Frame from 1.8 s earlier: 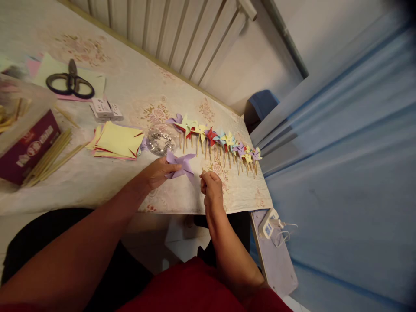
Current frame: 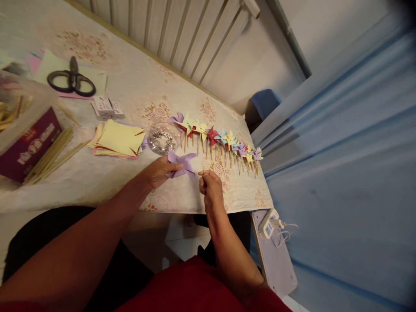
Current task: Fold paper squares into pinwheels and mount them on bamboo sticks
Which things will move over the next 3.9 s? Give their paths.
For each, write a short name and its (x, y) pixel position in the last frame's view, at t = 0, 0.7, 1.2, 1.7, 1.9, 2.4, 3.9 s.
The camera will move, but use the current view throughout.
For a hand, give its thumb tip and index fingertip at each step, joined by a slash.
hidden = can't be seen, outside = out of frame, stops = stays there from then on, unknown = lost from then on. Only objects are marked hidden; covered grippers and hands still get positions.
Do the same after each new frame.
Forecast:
thin bamboo stick: (203, 185) (202, 189) (195, 192) (190, 188) (188, 188) stops
left hand: (184, 167)/(184, 164) (185, 168)/(184, 167) (186, 172)/(186, 172) (182, 172)/(178, 174) (182, 172)/(176, 173) stops
right hand: (203, 173)/(201, 175) (201, 172)/(199, 171) (194, 174)/(195, 175) (187, 175)/(188, 178) (184, 175)/(186, 178) stops

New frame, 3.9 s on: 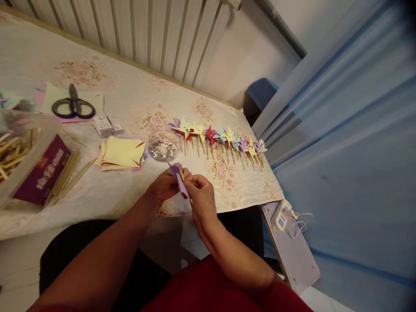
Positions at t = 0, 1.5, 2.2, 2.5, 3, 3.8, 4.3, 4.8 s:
purple paper pinwheel: (177, 174) (180, 174) (181, 166) (178, 164) (181, 161) stops
thin bamboo stick: (188, 191) (192, 196) (192, 182) (190, 181) stops
left hand: (184, 178)/(177, 177) (186, 177)/(182, 175) (183, 166)/(181, 162) (180, 164)/(177, 160) (180, 162)/(179, 161) (181, 170)/(177, 171) (189, 173)/(184, 176) (191, 173)/(186, 177)
right hand: (183, 180)/(186, 184) (185, 181)/(188, 183) (194, 186)/(194, 187) stops

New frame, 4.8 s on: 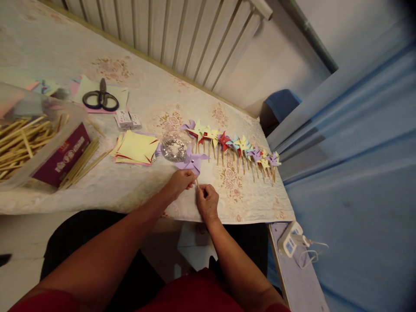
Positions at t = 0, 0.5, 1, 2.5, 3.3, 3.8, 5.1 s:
left hand: (200, 177)/(194, 180) (196, 177)/(190, 180) (183, 169)/(180, 165) (181, 163)/(178, 166) (181, 163)/(178, 165) (175, 172)/(174, 174) (170, 177)/(166, 176)

